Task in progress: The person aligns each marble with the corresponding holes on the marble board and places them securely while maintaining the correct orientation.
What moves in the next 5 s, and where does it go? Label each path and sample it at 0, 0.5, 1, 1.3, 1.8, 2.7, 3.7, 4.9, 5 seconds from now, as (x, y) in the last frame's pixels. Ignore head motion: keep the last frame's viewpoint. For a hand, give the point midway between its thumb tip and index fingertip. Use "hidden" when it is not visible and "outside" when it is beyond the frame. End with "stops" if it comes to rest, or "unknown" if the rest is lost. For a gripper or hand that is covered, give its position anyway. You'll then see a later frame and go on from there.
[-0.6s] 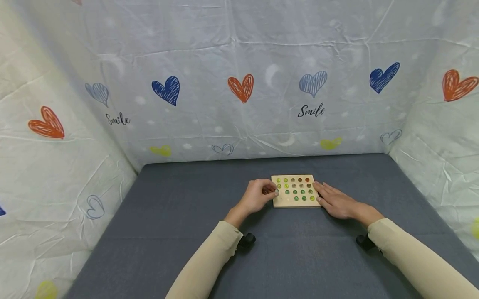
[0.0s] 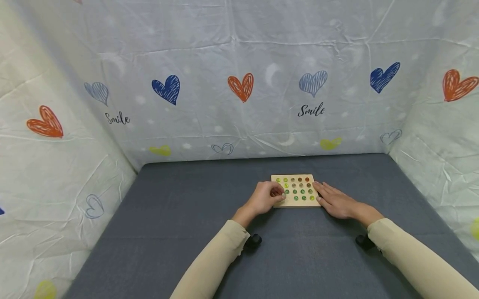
left hand: (270, 194) (273, 196) (273, 196) (273, 195) (263, 186) (250, 191) stops

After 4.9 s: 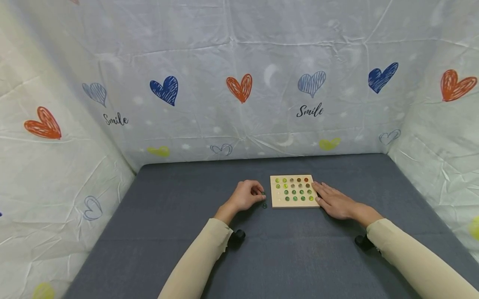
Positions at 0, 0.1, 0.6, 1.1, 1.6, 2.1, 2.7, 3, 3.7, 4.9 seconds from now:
green glass marble: (264, 194) (264, 194) (267, 193) (273, 191) (278, 191) stops
left hand: (250, 193) (250, 193) (253, 192) (260, 191) (264, 190) (262, 190) (253, 199) (252, 204) (252, 205) (257, 197)

